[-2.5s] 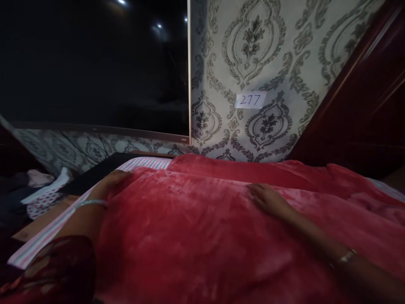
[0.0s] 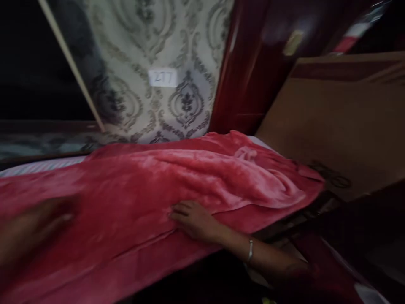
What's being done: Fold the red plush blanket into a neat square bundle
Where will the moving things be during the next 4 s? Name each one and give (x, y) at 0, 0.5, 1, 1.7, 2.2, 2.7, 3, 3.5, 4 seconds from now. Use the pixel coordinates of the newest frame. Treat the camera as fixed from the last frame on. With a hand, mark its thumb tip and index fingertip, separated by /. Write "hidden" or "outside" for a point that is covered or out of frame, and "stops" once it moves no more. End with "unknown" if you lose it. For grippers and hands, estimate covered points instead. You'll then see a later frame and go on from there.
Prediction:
red plush blanket: (130, 203) (159, 186) (160, 179) (166, 183) (160, 186) (152, 193) (145, 197) (166, 194) (183, 190)
right hand: (176, 225)/(169, 219) (268, 166)/(259, 160) unknown

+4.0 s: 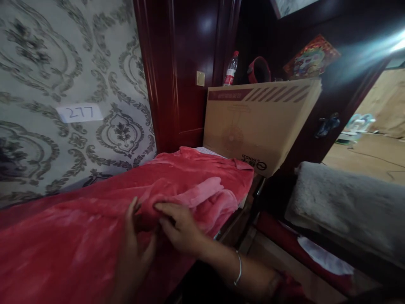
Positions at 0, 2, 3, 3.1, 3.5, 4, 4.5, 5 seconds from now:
red plush blanket: (101, 245) (125, 237) (107, 253) (103, 254) (119, 231) (178, 186) (175, 202) (183, 198)
right hand: (158, 222)/(144, 212) (241, 197)/(231, 189) (213, 195)/(216, 195) (213, 197)/(214, 192) (216, 196)/(214, 197) (236, 156)/(235, 155) (233, 168)/(232, 168) (233, 168)/(233, 169)

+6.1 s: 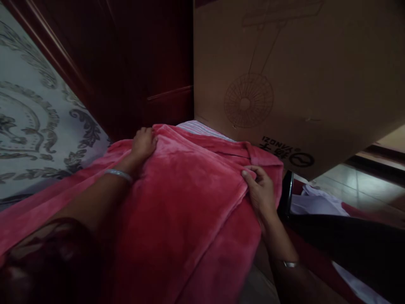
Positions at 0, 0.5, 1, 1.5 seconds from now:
red plush blanket: (158, 232) outside outside outside
left hand: (157, 138)/(156, 133) outside outside outside

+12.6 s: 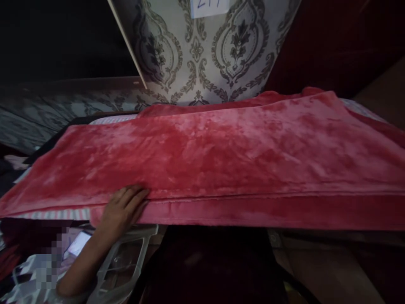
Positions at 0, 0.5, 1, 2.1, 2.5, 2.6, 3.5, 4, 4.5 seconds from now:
red plush blanket: (193, 154) (196, 153) (179, 156) (194, 138) (209, 136) (212, 135) (218, 142) (220, 143) (217, 143)
left hand: (141, 200)/(147, 191) (151, 199)/(158, 191) (207, 177)/(210, 158) (202, 161)/(212, 152) (295, 156)/(308, 142) (295, 159)/(306, 145) (287, 167)/(310, 149) (283, 164)/(301, 157) (289, 171)/(315, 152)

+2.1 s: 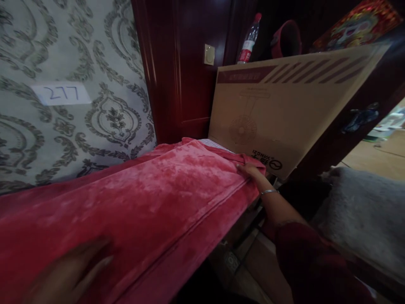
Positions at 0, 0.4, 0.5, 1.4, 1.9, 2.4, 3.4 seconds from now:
red plush blanket: (95, 224) (117, 210) (122, 207) (136, 208) (139, 208) (133, 211) (139, 202)
left hand: (101, 260)/(115, 236) (189, 198)/(193, 183) (193, 198)/(195, 183) (192, 207)/(197, 186) (192, 203)/(199, 193) (194, 211)/(200, 187) (195, 203)/(199, 187)

